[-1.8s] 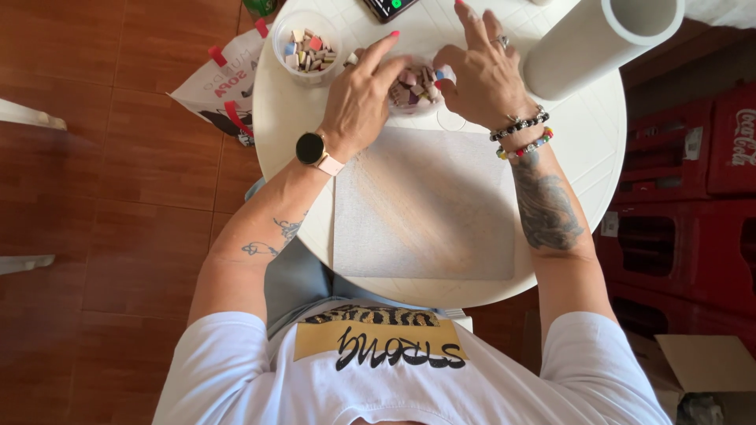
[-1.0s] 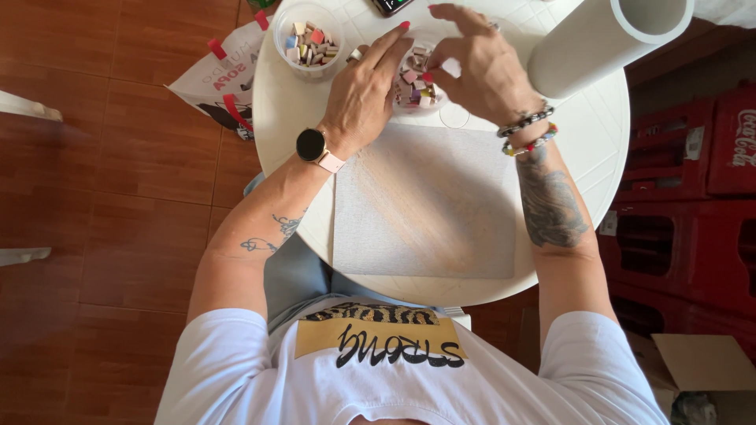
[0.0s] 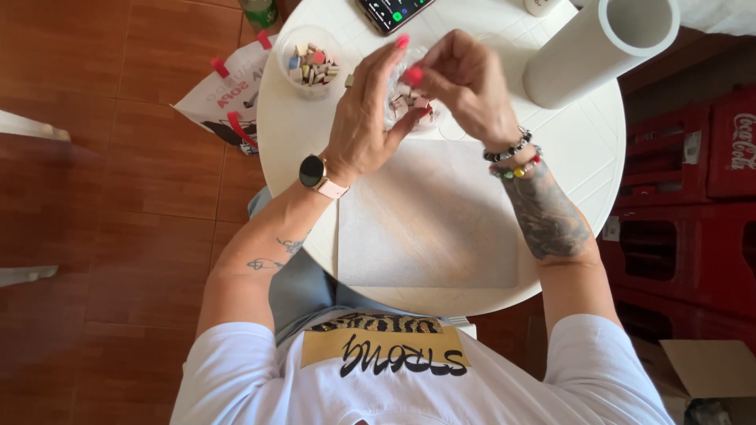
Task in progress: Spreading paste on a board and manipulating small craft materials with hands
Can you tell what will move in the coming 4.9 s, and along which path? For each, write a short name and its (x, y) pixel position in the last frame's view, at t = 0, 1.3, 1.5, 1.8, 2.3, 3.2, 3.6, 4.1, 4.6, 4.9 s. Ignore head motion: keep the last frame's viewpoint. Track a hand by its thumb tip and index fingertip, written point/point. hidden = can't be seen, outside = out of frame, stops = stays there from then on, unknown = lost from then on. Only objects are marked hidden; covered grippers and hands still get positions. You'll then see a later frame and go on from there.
left hand: (428, 103)/(403, 46) (408, 138)/(416, 101) (388, 253)/(400, 228) (370, 288)/(385, 271) (370, 269)/(390, 262) (393, 276)/(403, 267) (388, 297)/(397, 283) (392, 319)/(398, 307) stops
right hand: (414, 72)/(429, 64) (410, 128)/(407, 135) (415, 206)/(419, 214) (406, 243)/(416, 247) (401, 207)/(402, 211) (407, 246)/(408, 242) (393, 234)/(398, 233) (387, 240)/(394, 238) (418, 270)/(424, 271) (374, 235)/(381, 233)

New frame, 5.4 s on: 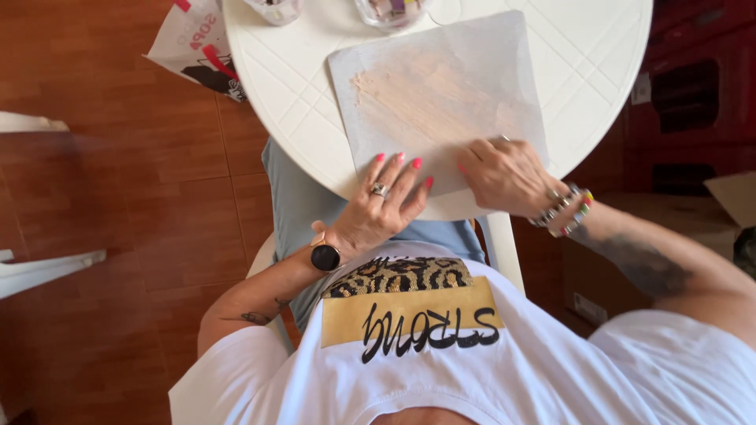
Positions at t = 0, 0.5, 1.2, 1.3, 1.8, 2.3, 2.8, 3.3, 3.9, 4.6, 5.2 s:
left hand: (421, 194)/(429, 178) (421, 196)/(426, 183) (420, 199)/(424, 181) (421, 204)/(424, 181) (427, 220)/(409, 157) (428, 184)/(424, 135) (424, 167)/(422, 144) (414, 171)/(420, 148) (409, 225)/(420, 192) stops
right hand: (464, 169)/(465, 167) (430, 143)/(428, 145) (430, 147)/(433, 149) (466, 168)/(470, 172) (441, 151)/(434, 159) (427, 150)/(412, 167) (426, 150)/(410, 171) (433, 144)/(415, 167) (422, 142)/(429, 139) (427, 147)/(434, 145) (457, 164)/(464, 163)

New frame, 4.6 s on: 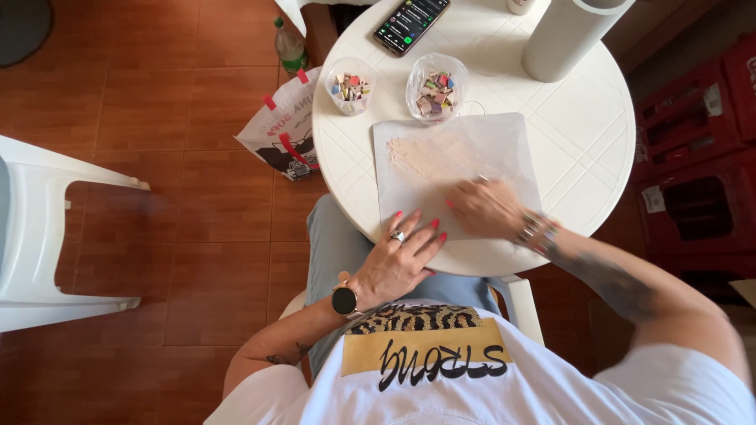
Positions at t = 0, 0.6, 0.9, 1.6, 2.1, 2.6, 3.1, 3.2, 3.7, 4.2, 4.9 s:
left hand: (432, 273)/(446, 239) (429, 271)/(444, 237) (428, 270)/(443, 236) (427, 270)/(443, 236) (450, 263)/(449, 222) (445, 215)/(441, 185) (437, 209)/(440, 194) (438, 216)/(443, 201) (445, 282)/(452, 237) (445, 279)/(454, 238) (440, 272)/(452, 231)
right hand: (453, 207)/(459, 207) (478, 223)/(484, 223) (405, 167)/(411, 169) (404, 167)/(410, 167) (472, 218)/(477, 221) (444, 193)/(432, 205) (455, 195)/(435, 202) (441, 207)/(438, 216) (482, 222)/(488, 225) (431, 186)/(441, 187) (433, 182)/(444, 184)

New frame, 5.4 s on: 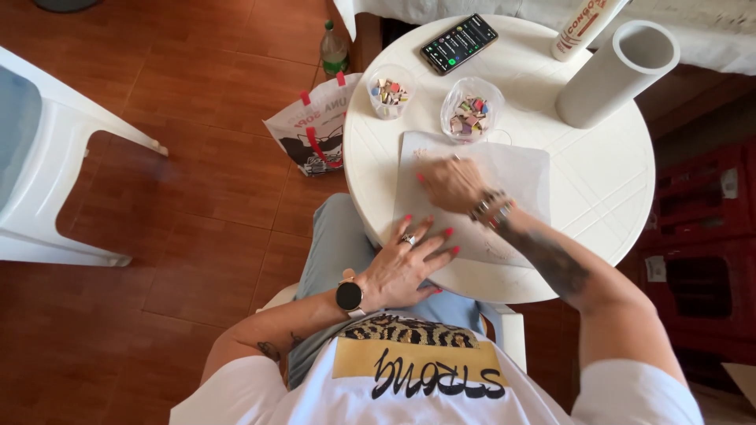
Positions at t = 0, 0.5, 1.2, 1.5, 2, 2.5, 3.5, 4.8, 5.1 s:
left hand: (435, 288)/(456, 250) (440, 293)/(459, 252) (439, 294)/(458, 251) (435, 296)/(457, 252) (434, 292)/(454, 252) (435, 288)/(455, 247) (454, 261)/(467, 215) (447, 247)/(453, 233) (445, 253)/(448, 231)
right hand: (428, 182)/(437, 185) (468, 229)/(477, 232) (465, 228)/(471, 230) (436, 195)/(446, 200) (426, 185)/(429, 187) (469, 233)/(474, 234) (456, 233)/(437, 243) (447, 237)/(441, 248) (444, 241)/(438, 254)

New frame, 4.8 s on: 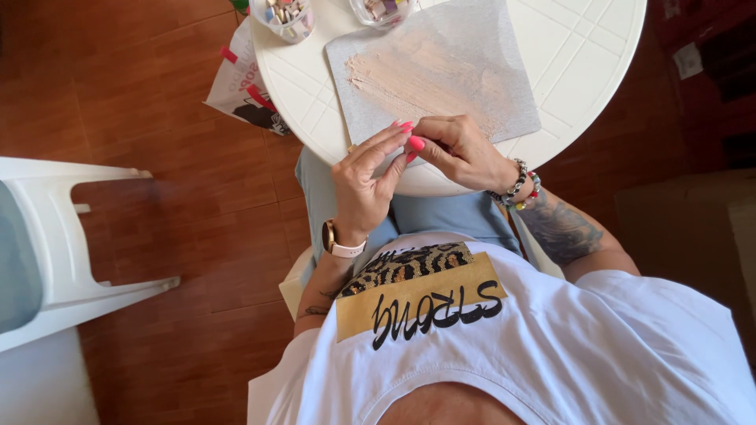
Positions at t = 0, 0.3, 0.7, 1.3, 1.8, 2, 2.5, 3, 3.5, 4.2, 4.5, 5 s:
left hand: (413, 153)/(412, 135) (415, 161)/(406, 136) (437, 191)/(423, 149) (425, 203)/(419, 157) (421, 202)/(416, 155) (418, 202)/(417, 156) (420, 201)/(420, 151) (430, 194)/(418, 145) (397, 160)/(400, 128) (398, 156)/(402, 128) (431, 182)/(422, 142) (432, 196)/(418, 147)
right hand: (407, 143)/(408, 157) (409, 147)/(410, 164) (456, 136)/(464, 137) (405, 91)/(404, 96) (380, 80)/(386, 84) (406, 87)/(410, 92) (387, 87)/(393, 85) (464, 136)/(471, 138) (410, 141)/(399, 156) (406, 140)/(400, 153) (466, 135)/(478, 133) (372, 75)/(371, 73)

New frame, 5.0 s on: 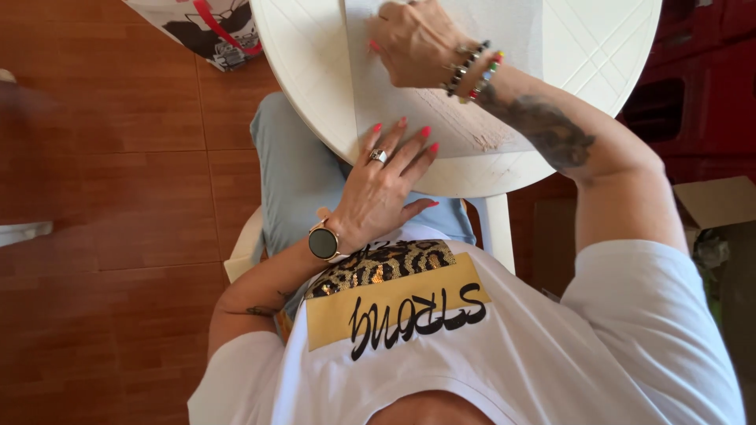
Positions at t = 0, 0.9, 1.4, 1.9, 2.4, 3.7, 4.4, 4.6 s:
small pinkish square tile: hidden (458, 142) (454, 144) (440, 141) hidden hidden hidden (441, 136)
left hand: (435, 201)/(436, 147) (456, 166)/(459, 131) (451, 158)/(459, 133) (448, 156)/(458, 134) (445, 161)/(462, 133) (428, 205)/(445, 144) (443, 197)/(451, 145) (443, 167)/(451, 118)
right hand: (390, 45)/(389, 43) (467, 146)/(444, 154) (463, 142)/(440, 155) (459, 131)/(438, 150) (450, 145)/(441, 161) (463, 112)/(476, 120) (485, 139)/(490, 142) (447, 135)/(439, 147)

